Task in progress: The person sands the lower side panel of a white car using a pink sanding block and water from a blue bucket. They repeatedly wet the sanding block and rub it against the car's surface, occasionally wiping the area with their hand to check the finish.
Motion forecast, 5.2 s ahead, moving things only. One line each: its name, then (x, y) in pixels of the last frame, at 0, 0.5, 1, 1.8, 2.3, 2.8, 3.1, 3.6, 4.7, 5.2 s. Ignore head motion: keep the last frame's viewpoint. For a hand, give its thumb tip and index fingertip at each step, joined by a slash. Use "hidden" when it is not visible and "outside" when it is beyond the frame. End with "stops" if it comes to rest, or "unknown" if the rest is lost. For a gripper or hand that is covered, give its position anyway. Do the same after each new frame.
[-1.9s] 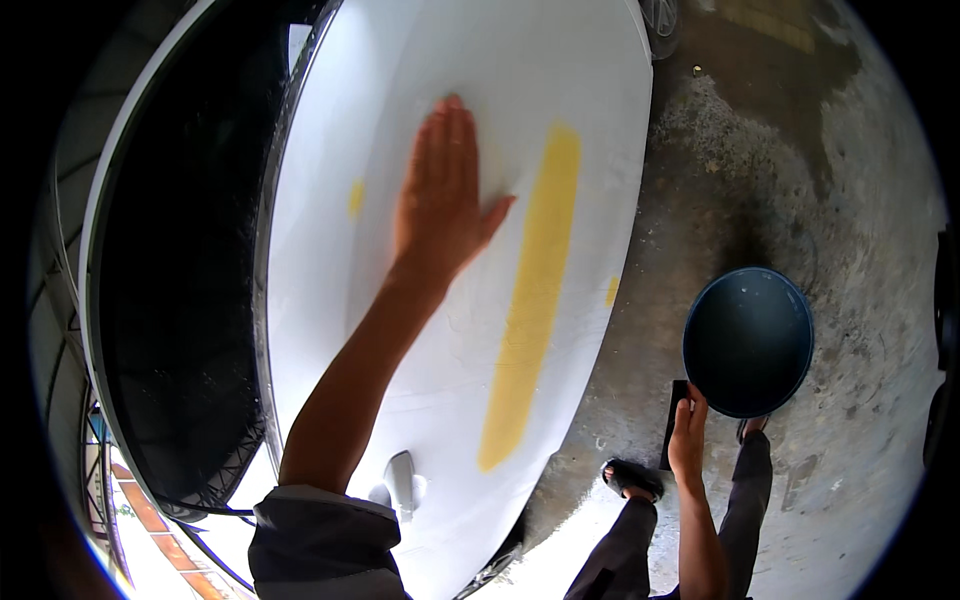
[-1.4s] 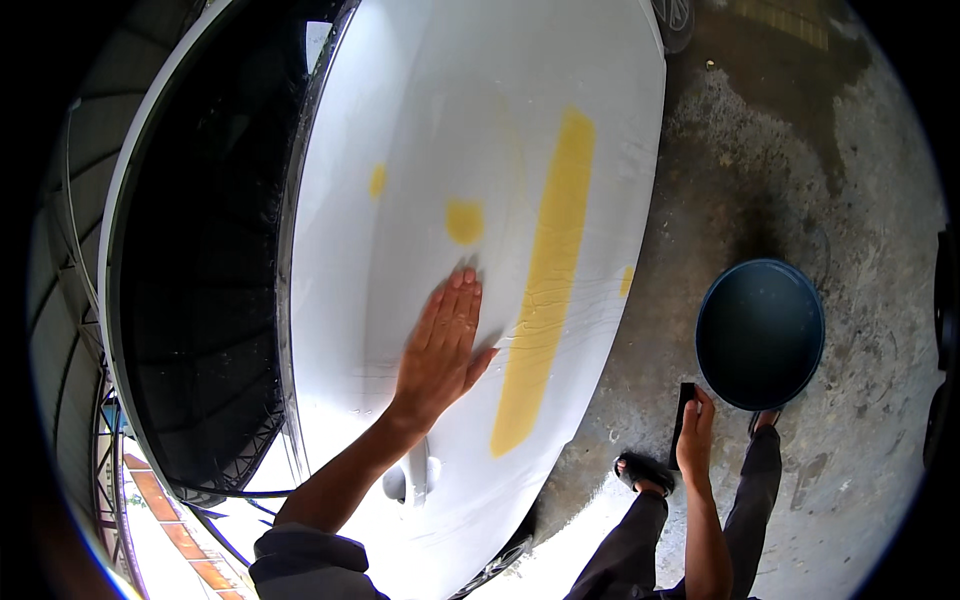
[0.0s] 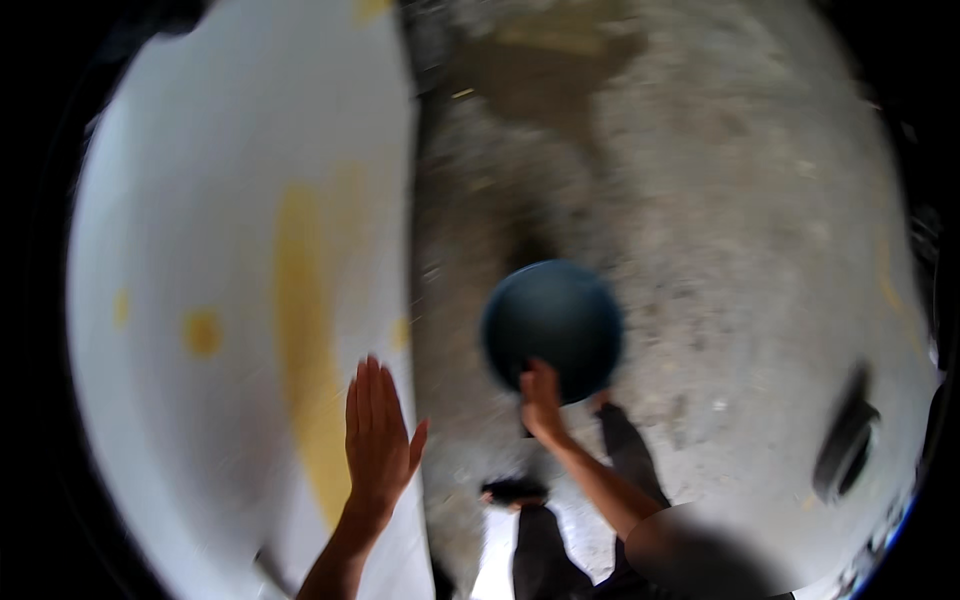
pink and black sanding block: (526, 399) (500, 400) (469, 400) (228, 417) (280, 349) (284, 370) (265, 356) (261, 408) (290, 317) (385, 342)
left hand: (425, 417)/(389, 367) (539, 341)/(536, 336) (481, 354)/(467, 353) (159, 504)/(155, 541) (183, 531)/(177, 560) (182, 531)/(175, 562) (183, 530)/(175, 557) (183, 517)/(172, 551) stops
right hand: (530, 367)/(531, 355) (549, 325)/(553, 313) (467, 353)/(461, 342) (217, 405)/(232, 366) (257, 371)/(285, 327) (267, 374)/(295, 331) (252, 360)/(279, 316) (241, 389)/(264, 343) (255, 341)/(290, 294) (372, 335)/(394, 308)

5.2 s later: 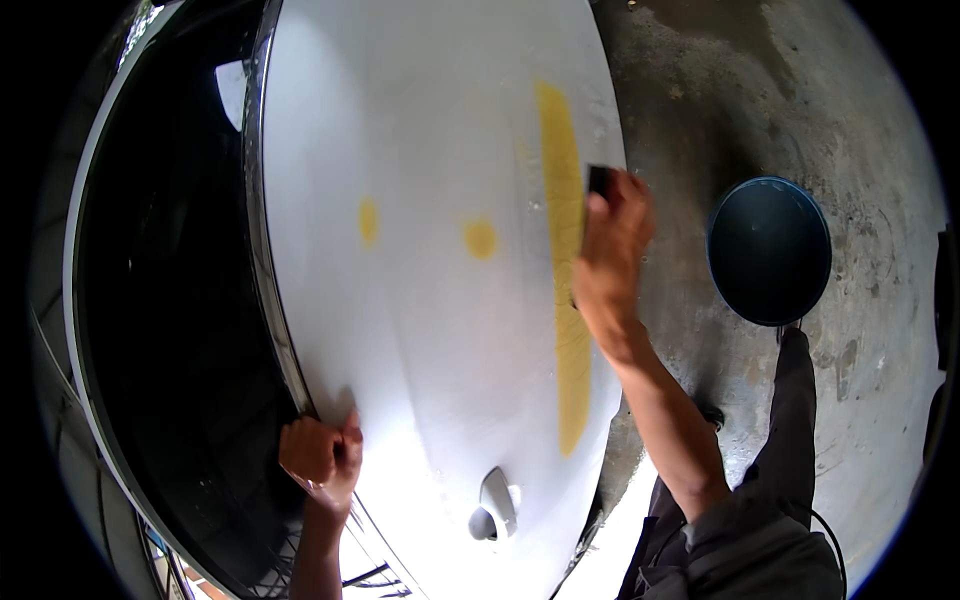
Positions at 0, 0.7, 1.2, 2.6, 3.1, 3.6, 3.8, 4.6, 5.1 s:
pink and black sanding block: (598, 217) (697, 371) (710, 380) hidden (567, 221) (548, 123) (557, 276) (548, 186) (564, 223)
left hand: (356, 418)/(338, 449) (525, 357)/(479, 308) (533, 322)/(483, 270) (770, 262)/(768, 261) (465, 336)/(454, 363) (346, 439)/(341, 470) (346, 434)/(334, 460) (384, 427)/(372, 450) (402, 416)/(390, 441)
right hand: (585, 210)/(606, 182) (696, 357)/(702, 335) (711, 367)/(716, 344) (771, 252)/(775, 251) (575, 205)/(583, 183) (539, 133)/(553, 115) (540, 258)/(562, 222) (547, 185)/(559, 160) (547, 200)/(562, 172)

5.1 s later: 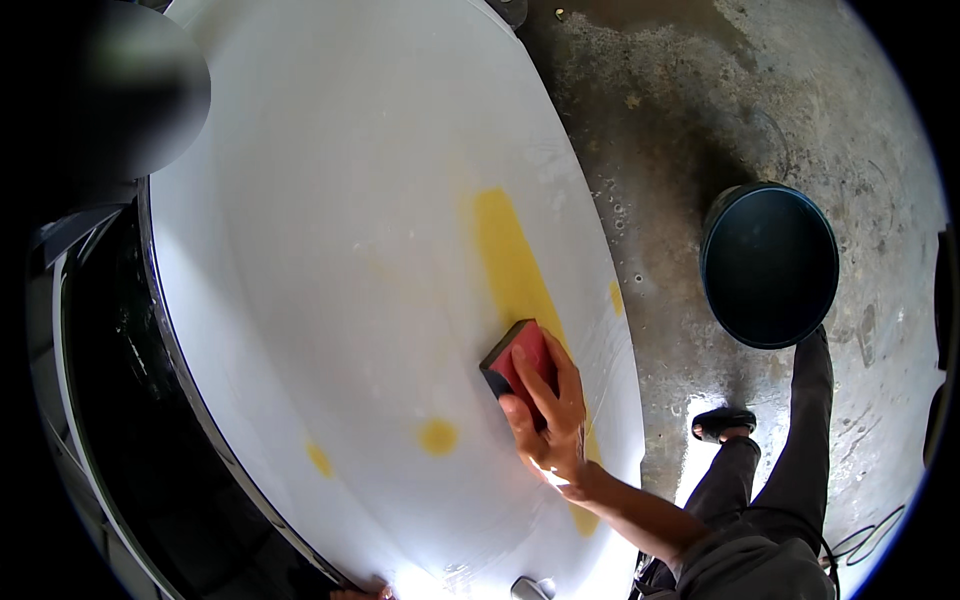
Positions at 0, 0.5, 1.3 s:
pink and black sanding block: (523, 374) (533, 332) (553, 381)
left hand: (409, 567)/(405, 584) (398, 584)/(395, 595) (401, 576)/(395, 591)
right hand: (497, 345)/(508, 303) (524, 316)/(540, 270) (536, 355)/(547, 312)

